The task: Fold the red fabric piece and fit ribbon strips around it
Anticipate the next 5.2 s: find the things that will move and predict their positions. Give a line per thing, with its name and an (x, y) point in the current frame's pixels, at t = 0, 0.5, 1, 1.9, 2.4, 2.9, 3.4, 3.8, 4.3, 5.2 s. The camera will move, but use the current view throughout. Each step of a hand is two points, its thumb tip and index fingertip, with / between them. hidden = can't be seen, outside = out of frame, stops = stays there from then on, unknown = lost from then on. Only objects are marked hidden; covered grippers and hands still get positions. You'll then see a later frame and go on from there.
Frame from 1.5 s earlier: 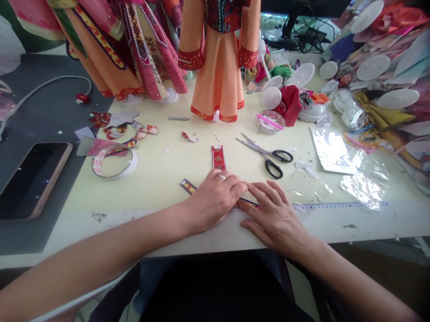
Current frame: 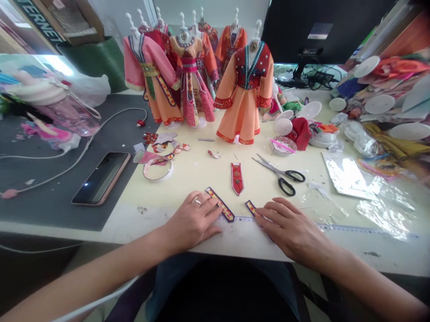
red pointed fabric piece: (236, 178) (236, 178) (236, 178) (235, 179) (238, 173) (245, 168) (244, 168) (245, 167) (244, 167) (239, 167)
navy and gold ribbon strip: (220, 204) (219, 185) (218, 183) (223, 173) stops
navy and gold ribbon strip: (252, 208) (251, 174) (253, 171) (258, 164) stops
left hand: (221, 228)/(224, 210) (221, 202)/(222, 191) (220, 191)/(222, 190) (234, 165)/(232, 169) (239, 166)/(243, 165) (242, 164)/(243, 166) (242, 169)/(240, 173) stops
right hand: (268, 227)/(255, 223) (255, 191)/(251, 187) (247, 177)/(244, 177) (239, 185)/(233, 187) (245, 165)/(244, 173) (246, 158)/(249, 164) (247, 164)/(248, 171) (249, 161)/(249, 170) (249, 161)/(248, 170) (248, 170)/(243, 169)

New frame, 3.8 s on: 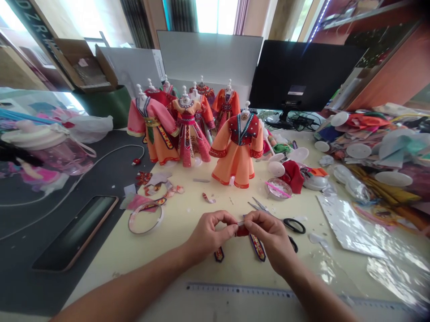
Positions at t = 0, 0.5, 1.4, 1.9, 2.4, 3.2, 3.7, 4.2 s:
red pointed fabric piece: (242, 229) (241, 229) (236, 230) (238, 230) (239, 237) (229, 224) (230, 227) (231, 229)
left hand: (238, 226)/(237, 230) (237, 223)/(236, 227) (239, 225)/(237, 229) (239, 228)/(238, 234) (238, 224)/(236, 228) (227, 210)/(223, 212) (231, 214)/(228, 217) (230, 216)/(227, 217)
right hand: (245, 221)/(246, 228) (246, 221)/(245, 228) (245, 230)/(239, 229) (244, 229)/(240, 230) (251, 224)/(250, 232) (286, 194)/(282, 197) (285, 196)/(279, 196) (314, 174)/(308, 173)

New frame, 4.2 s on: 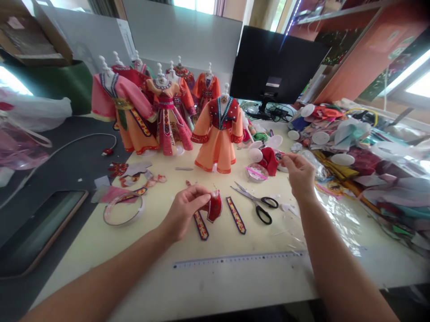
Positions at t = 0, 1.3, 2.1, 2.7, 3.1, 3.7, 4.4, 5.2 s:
red pointed fabric piece: (214, 207) (214, 208) (216, 206) (218, 213) (218, 220) (218, 224) (214, 225) (215, 227)
clear plastic bag: (290, 228) (295, 219) (295, 216) stops
right hand: (285, 156)/(280, 156) (305, 244)/(294, 237) (322, 206)/(317, 198) (246, 231)/(241, 232) (228, 235)/(225, 237) (228, 230)/(224, 230) (218, 221)/(214, 224) (219, 223)/(213, 223)

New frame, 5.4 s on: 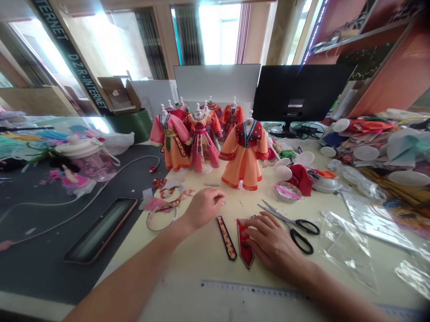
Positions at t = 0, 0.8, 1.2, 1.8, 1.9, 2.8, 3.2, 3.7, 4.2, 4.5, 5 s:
navy and gold ribbon strip: (226, 238) (226, 238) (229, 239) (230, 229) (230, 229) (233, 237) (235, 236) (236, 236) (237, 235) (238, 234) (241, 233)
left hand: (223, 199)/(226, 200) (218, 217)/(219, 220) (225, 216)/(227, 218) (233, 216)/(234, 213) (233, 215)/(233, 214) (242, 219)/(241, 221) (243, 219)/(244, 225) (243, 220)/(245, 225) (244, 221)/(244, 224) (244, 220)/(243, 223) (245, 218)/(243, 220)
right hand: (251, 238)/(244, 239) (252, 237)/(245, 236) (237, 234)/(229, 232) (241, 228)/(232, 219) (242, 228)/(233, 220) (250, 224)/(241, 221) (249, 221)/(244, 223) (250, 221)/(245, 225) (247, 220)/(247, 225) (247, 219)/(247, 224) (249, 216)/(246, 220)

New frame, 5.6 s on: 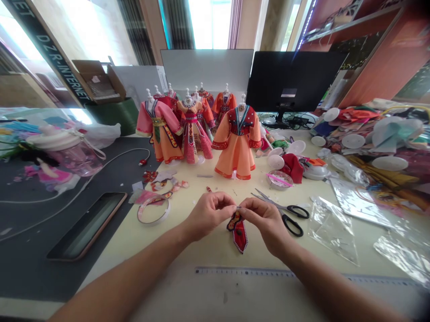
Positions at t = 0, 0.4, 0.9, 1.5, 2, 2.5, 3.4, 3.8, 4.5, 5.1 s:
navy and gold ribbon strip: (234, 220) (232, 221) (237, 218) (237, 218) (235, 218) (235, 217) (224, 217) (220, 228) (212, 235) (212, 235)
left hand: (237, 208)/(235, 211) (236, 208)/(233, 212) (234, 206)/(236, 209) (235, 207)/(238, 210) (233, 204)/(235, 210) (231, 200)/(232, 204) (225, 196)/(225, 200) (220, 210)/(222, 216) (219, 199)/(222, 203) (235, 206)/(236, 211)
right hand: (239, 209)/(240, 215) (240, 210)/(241, 215) (242, 205)/(245, 212) (242, 208)/(242, 214) (242, 207)/(243, 213) (242, 206)/(242, 212) (229, 225)/(223, 228) (222, 239)/(215, 235) (222, 245)/(216, 247) (238, 209)/(240, 214)

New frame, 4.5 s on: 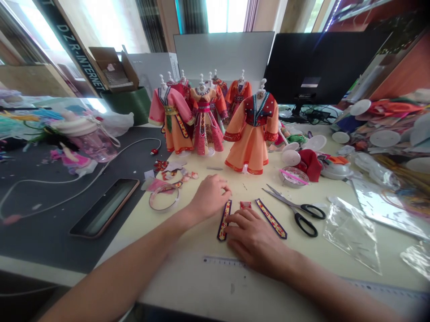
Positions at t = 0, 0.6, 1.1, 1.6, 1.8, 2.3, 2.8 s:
left hand: (229, 192)/(231, 196) (246, 200)/(247, 205) (246, 199)/(248, 199) (244, 198)/(246, 200) (243, 196)/(246, 200) (135, 186)/(124, 170) (126, 198)/(105, 182)
right hand: (231, 237)/(225, 239) (250, 204)/(251, 209) (304, 171)/(302, 174) (307, 174)/(303, 171) (303, 172)/(300, 171) (275, 184)/(273, 183) (270, 191)/(268, 189)

